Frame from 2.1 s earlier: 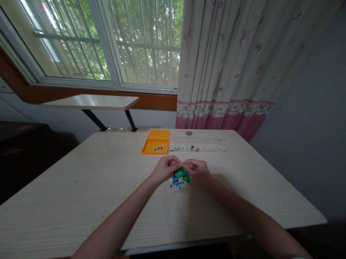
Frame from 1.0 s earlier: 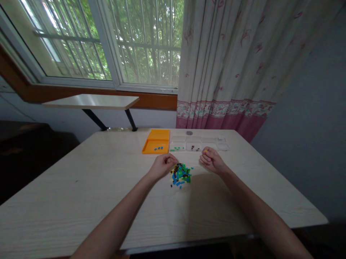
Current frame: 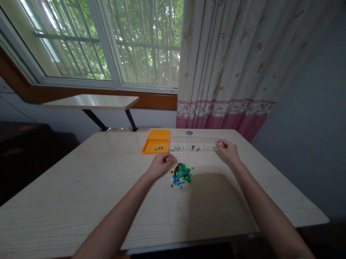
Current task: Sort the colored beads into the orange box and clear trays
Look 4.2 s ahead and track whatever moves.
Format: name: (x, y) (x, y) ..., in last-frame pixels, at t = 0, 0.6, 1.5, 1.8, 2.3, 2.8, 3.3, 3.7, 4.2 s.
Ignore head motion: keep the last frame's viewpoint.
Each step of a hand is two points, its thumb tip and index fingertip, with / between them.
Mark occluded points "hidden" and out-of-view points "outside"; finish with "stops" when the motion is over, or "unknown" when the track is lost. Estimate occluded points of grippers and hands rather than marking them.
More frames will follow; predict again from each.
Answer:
small yellow bead: (217, 142) (227, 143) hidden hidden hidden hidden hidden hidden hidden
left hand: (174, 160)/(174, 161) (172, 161)/(173, 162) (169, 170)/(173, 171) (169, 170)/(173, 172) (173, 170)/(175, 172) (180, 164)/(180, 165) stops
right hand: (216, 144)/(216, 144) (229, 144)/(228, 144) (190, 165)/(188, 164) (189, 166)/(187, 166) (190, 167)/(187, 167) (187, 167)/(185, 164) stops

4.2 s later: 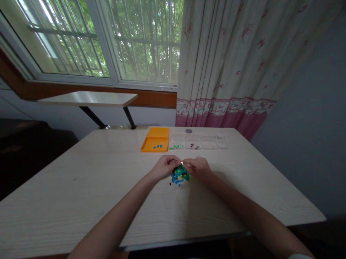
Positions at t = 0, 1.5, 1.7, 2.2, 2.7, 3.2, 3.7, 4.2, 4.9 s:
small white bead: (182, 163) (215, 139) (216, 143) hidden hidden hidden hidden hidden hidden
left hand: (181, 163)/(181, 165) (173, 172)/(172, 175) (171, 172)/(171, 174) (174, 180)/(170, 179) (174, 182)/(171, 179) (173, 181)/(174, 179) (177, 167)/(180, 166) (180, 167)/(181, 167) (180, 166)/(182, 163)
right hand: (184, 165)/(183, 163) (216, 142)/(216, 141) (217, 143)/(217, 143) (212, 146)/(211, 145) (189, 162)/(187, 162) (189, 164)/(186, 163) (185, 171)/(183, 169) (184, 168)/(183, 168) (185, 166)/(184, 164)

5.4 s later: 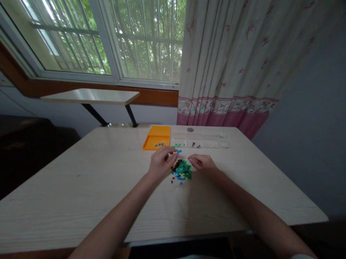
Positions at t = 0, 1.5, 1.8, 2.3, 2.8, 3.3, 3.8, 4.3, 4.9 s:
blue bead: (180, 151) (151, 142) (154, 146) stops
small blue bead: hidden hidden hidden hidden (183, 164) (186, 163) (186, 163) (186, 162) (170, 145)
left hand: (177, 155)/(176, 153) (151, 144)/(150, 143) (151, 144)/(150, 143) (181, 161)/(183, 162) (185, 166)/(186, 165) (186, 166)/(186, 167) (186, 164)/(186, 167) (184, 164)/(185, 163) (168, 148)/(168, 147)
right hand: (191, 161)/(189, 160) (195, 166)/(193, 165) (195, 165)/(193, 164) (190, 163)/(190, 161) (189, 164)/(189, 163) (188, 166)/(187, 164) (188, 165)/(187, 163) (188, 163)/(187, 162) (195, 160)/(193, 159)

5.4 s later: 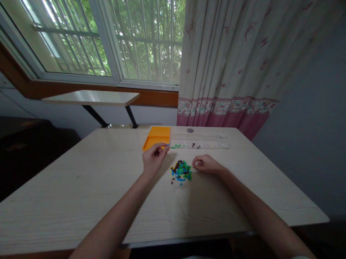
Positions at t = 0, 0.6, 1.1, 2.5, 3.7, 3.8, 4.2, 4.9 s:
small blue bead: (169, 145) (152, 145) hidden (156, 147) stops
small green bead: hidden hidden hidden (187, 163) (176, 150) (176, 150) (175, 148) (173, 141)
left hand: (167, 148)/(166, 147) (152, 145)/(151, 145) (164, 149)/(164, 148) (188, 164)/(187, 165) (175, 152)/(175, 151) (175, 153)/(175, 151) (174, 151)/(174, 150) (172, 142)/(172, 141)
right hand: (195, 166)/(194, 166) (194, 166)/(194, 166) (192, 162)/(191, 161) (189, 164)/(187, 163) (193, 168)/(191, 167) stops

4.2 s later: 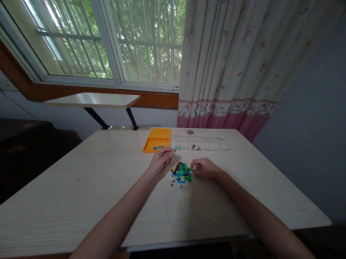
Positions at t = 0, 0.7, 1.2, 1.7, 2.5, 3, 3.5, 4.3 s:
small green bead: (175, 150) (173, 143) hidden hidden hidden hidden hidden hidden
light green bead: hidden hidden hidden (188, 163) (187, 161) (188, 161) (177, 150) (177, 151)
left hand: (174, 152)/(174, 152) (172, 144)/(173, 142) (183, 162)/(185, 160) (187, 165)/(188, 163) (186, 162)/(186, 163) (186, 162)/(186, 162) (176, 153)/(176, 152) (176, 153)/(176, 152)
right hand: (195, 171)/(192, 170) (196, 170)/(192, 170) (192, 164)/(192, 163) (190, 163)/(190, 162) (190, 164)/(188, 161) (189, 163)/(188, 161) (195, 160)/(194, 160) (193, 168)/(192, 168)

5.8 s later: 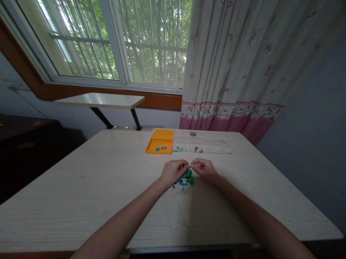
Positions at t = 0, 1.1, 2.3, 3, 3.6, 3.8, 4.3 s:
pale yellow bead: (190, 165) (194, 159) (215, 148) hidden hidden hidden hidden
left hand: (189, 166)/(189, 166) (181, 160)/(181, 160) (178, 161)/(179, 163) (178, 165)/(181, 165) (179, 168)/(182, 169) (180, 166)/(183, 167) (186, 167)/(188, 169)
right hand: (192, 167)/(191, 167) (196, 163)/(195, 160) (216, 150)/(216, 150) (199, 161)/(197, 161) (193, 168)/(190, 167) (194, 168)/(190, 167) (190, 169)/(189, 167)

